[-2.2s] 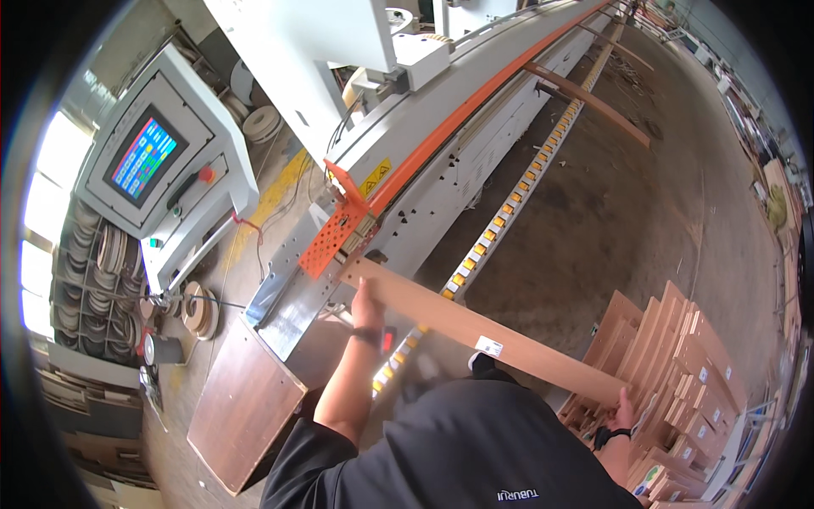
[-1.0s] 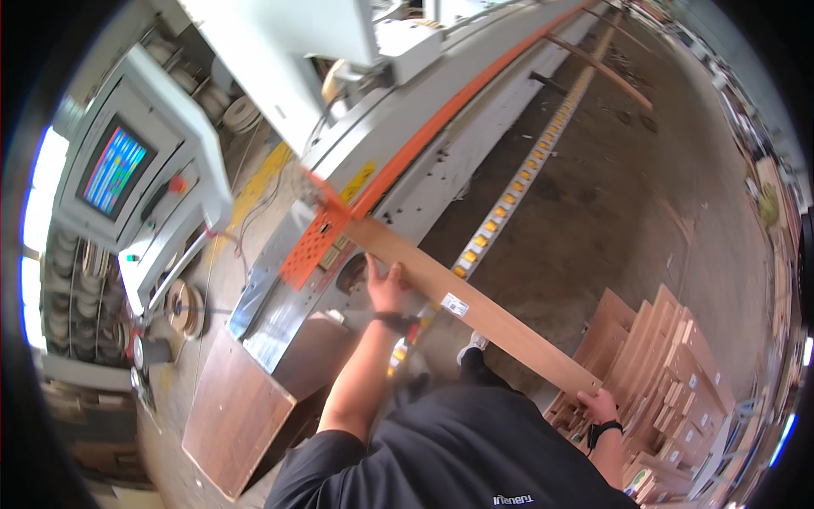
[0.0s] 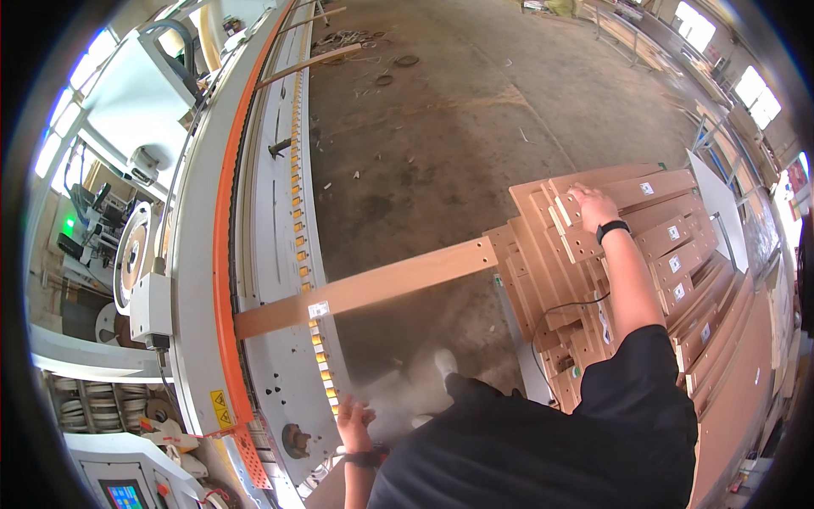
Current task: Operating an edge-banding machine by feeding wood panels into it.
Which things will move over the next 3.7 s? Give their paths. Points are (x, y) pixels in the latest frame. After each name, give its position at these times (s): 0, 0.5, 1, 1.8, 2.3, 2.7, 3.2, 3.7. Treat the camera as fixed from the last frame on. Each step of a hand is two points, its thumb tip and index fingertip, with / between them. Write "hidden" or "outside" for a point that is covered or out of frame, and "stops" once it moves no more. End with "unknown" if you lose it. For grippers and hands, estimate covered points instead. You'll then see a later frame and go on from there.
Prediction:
narrow wood panel with white label: (630, 196) (614, 216) (520, 292) (378, 437) (342, 457) (331, 452) (326, 402) (357, 332)
left hand: (358, 402)/(352, 392) (385, 389)/(381, 379) (384, 362)/(391, 350) (312, 443)/(320, 441) (322, 439)/(304, 446) (317, 435)/(302, 440) (303, 394)/(285, 397) (333, 392)/(328, 384)
right hand: (587, 206)/(574, 188) (555, 255)/(542, 224) (422, 362)/(399, 327) (486, 383)/(473, 356) (446, 428)/(437, 393) (438, 422)/(426, 386) (418, 381)/(403, 345) (490, 278)/(493, 273)

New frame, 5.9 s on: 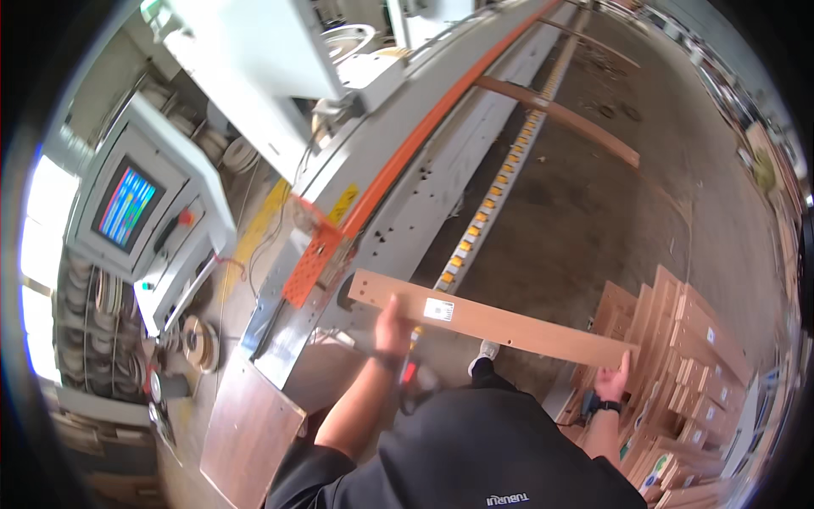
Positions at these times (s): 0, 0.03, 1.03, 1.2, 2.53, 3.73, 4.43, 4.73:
narrow wood panel with white label: (493, 324) (489, 327) (440, 326) (442, 313) (584, 61) stops
narrow wood panel with white label: hidden hidden hidden hidden (731, 337) (553, 317) (421, 338) (408, 332)
left hand: (390, 295)/(404, 291) (386, 295)/(399, 292) (378, 294)/(353, 288) (372, 288)/(345, 280) (429, 276)/(424, 267) (386, 278)/(382, 266) (380, 314)/(365, 304) (378, 309)/(348, 300)
right hand: (623, 349)/(616, 344) (622, 353)/(616, 348) (547, 382)/(550, 384) (548, 368)/(550, 370) (662, 325)/(677, 300) (607, 347)/(614, 316) (495, 382)/(511, 346) (471, 378)/(485, 337)

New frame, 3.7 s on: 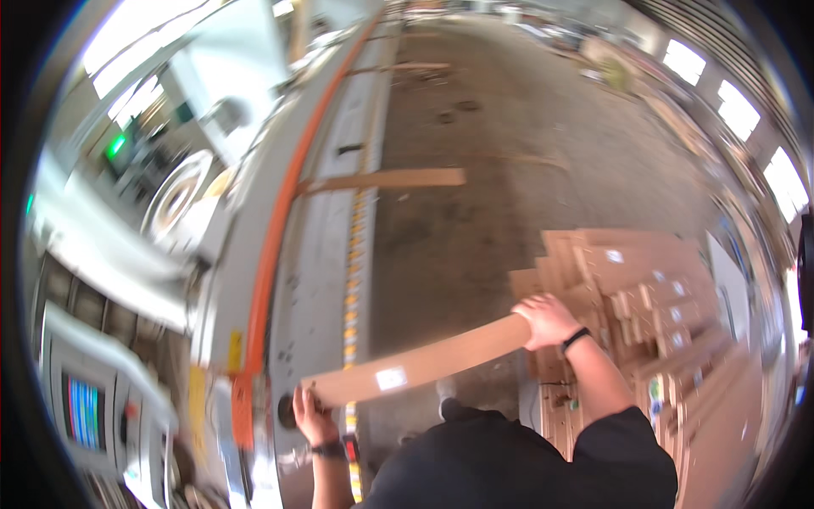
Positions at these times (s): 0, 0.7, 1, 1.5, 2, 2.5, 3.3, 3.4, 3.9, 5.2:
narrow wood panel with white label: (445, 356) (384, 405) (375, 404) (374, 381) (385, 346) (387, 91) stops
narrow wood panel with green sticker: (645, 265) (645, 265) (645, 265) (645, 265) (645, 265) (634, 261) (574, 258) (543, 257) (428, 327) (353, 424)
left hand: (306, 390)/(300, 381) (324, 419)/(309, 416) (319, 416)/(294, 419) (320, 390)/(296, 392) (311, 365)/(298, 360) (345, 384)/(338, 374) (350, 382)/(346, 371) (370, 373)/(367, 364) (326, 373)/(344, 360) (317, 413)/(294, 418)
right hand: (527, 340)/(517, 312) (449, 423)/(444, 388) (426, 432)/(418, 393) (423, 403)/(415, 367) (415, 339)/(420, 311) (590, 264)/(579, 267) (544, 262)/(543, 263) (516, 269)/(516, 268) (423, 372)/(426, 370) (469, 423)/(461, 392)

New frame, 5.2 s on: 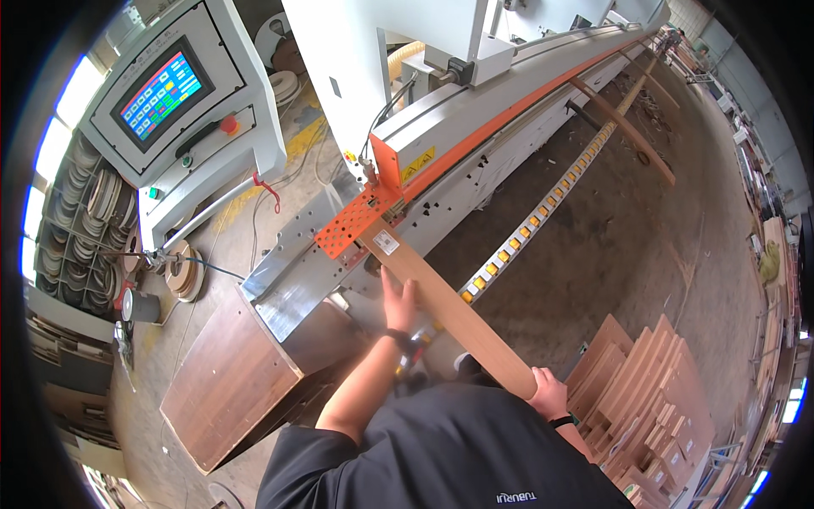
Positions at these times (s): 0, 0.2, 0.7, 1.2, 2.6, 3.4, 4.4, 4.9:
narrow wood panel with green sticker: (458, 318) (461, 309) (519, 279) (598, 284) (646, 123) stops
narrow wood panel with white label: (687, 411) (687, 411) (687, 411) (687, 411) (605, 325) (483, 333) (466, 306) (513, 288)
left hand: (411, 279)/(382, 264) (410, 277)/(382, 262) (431, 251)/(409, 233) (460, 260)/(455, 247) (524, 289)/(528, 290) (418, 276)/(436, 281) (423, 273)/(393, 259) (446, 239)/(424, 220)
right hand: (517, 395)/(535, 367) (519, 393)/(536, 363) (544, 363)/(557, 334) (629, 343)/(625, 341) (588, 327)/(580, 324) (564, 403)/(575, 378) (522, 381)/(541, 349) (551, 337)/(566, 308)

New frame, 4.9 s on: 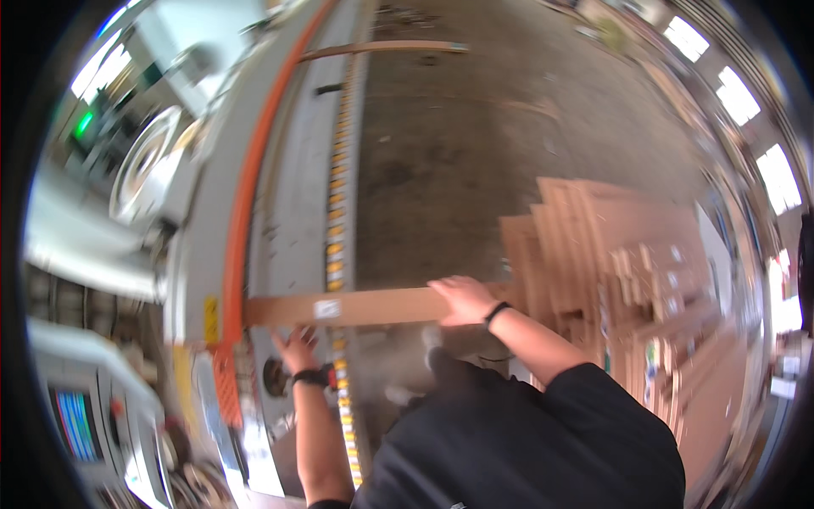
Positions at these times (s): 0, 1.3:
narrow wood panel with white label: (379, 307) (387, 169)
left hand: (298, 322)/(275, 320) (333, 337)/(327, 326)
right hand: (444, 316)/(435, 280) (643, 285)/(657, 293)

